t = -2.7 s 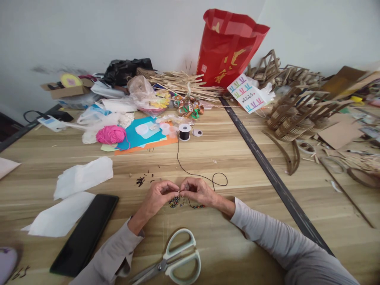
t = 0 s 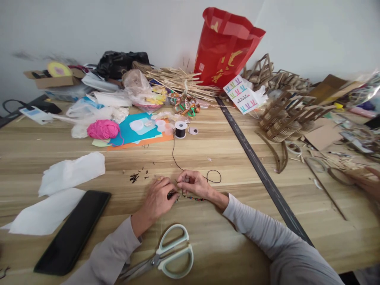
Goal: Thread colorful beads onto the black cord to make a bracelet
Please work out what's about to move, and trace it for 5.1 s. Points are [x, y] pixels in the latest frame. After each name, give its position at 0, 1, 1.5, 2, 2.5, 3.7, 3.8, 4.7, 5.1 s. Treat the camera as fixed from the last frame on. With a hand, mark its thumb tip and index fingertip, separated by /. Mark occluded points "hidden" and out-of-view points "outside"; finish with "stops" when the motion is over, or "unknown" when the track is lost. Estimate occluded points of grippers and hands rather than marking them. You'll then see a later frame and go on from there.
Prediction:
black cord strung with beads: [207, 177] [197, 173] stops
left hand: [177, 193]/[177, 193] [173, 187]/[172, 185] stops

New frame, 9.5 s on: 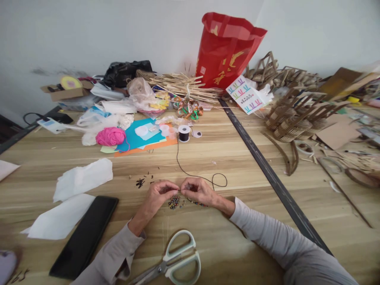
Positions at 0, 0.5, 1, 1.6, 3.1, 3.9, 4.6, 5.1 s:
black cord strung with beads: [201, 177] [201, 177] [201, 177] [201, 177] [202, 177] [201, 176] [211, 180] [201, 177]
right hand: [181, 192]/[183, 194] [181, 193]/[183, 194] [180, 193]/[182, 192] [179, 196]/[185, 192] [192, 202]/[190, 203] [177, 194]/[181, 193] [181, 186]/[183, 188] [178, 194]/[180, 193]

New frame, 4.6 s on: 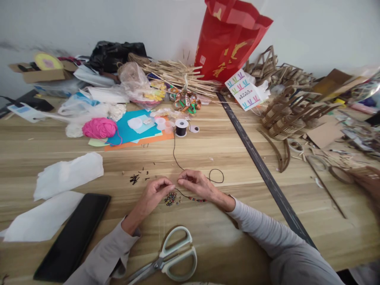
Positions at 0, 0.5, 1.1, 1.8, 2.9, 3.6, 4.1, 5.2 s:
black cord strung with beads: [209, 177] [199, 174] stops
left hand: [175, 186]/[172, 191] [176, 186]/[173, 191] [178, 186]/[176, 191] [171, 191]/[173, 193] [172, 200]/[173, 195] [163, 198]/[166, 201] [167, 198]/[169, 201] [175, 185]/[173, 183]
right hand: [179, 183]/[180, 185] [175, 191]/[177, 190] [179, 190]/[180, 190] [180, 188]/[182, 190] [180, 189]/[181, 191] [180, 188]/[182, 190] [181, 189]/[182, 190] [181, 185]/[183, 187]

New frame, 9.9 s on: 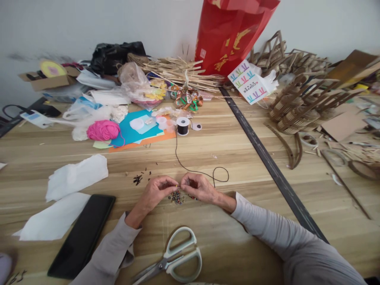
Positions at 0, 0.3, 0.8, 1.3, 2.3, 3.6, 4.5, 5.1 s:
black cord strung with beads: [202, 173] [203, 173] [202, 173] [202, 173] [202, 173] [201, 174] [211, 175] [213, 175]
left hand: [178, 189]/[178, 187] [178, 189]/[178, 187] [178, 189]/[178, 187] [179, 190]/[178, 187] [178, 187]/[177, 189] [179, 187]/[177, 190] [179, 188]/[178, 189] [184, 196]/[184, 199]

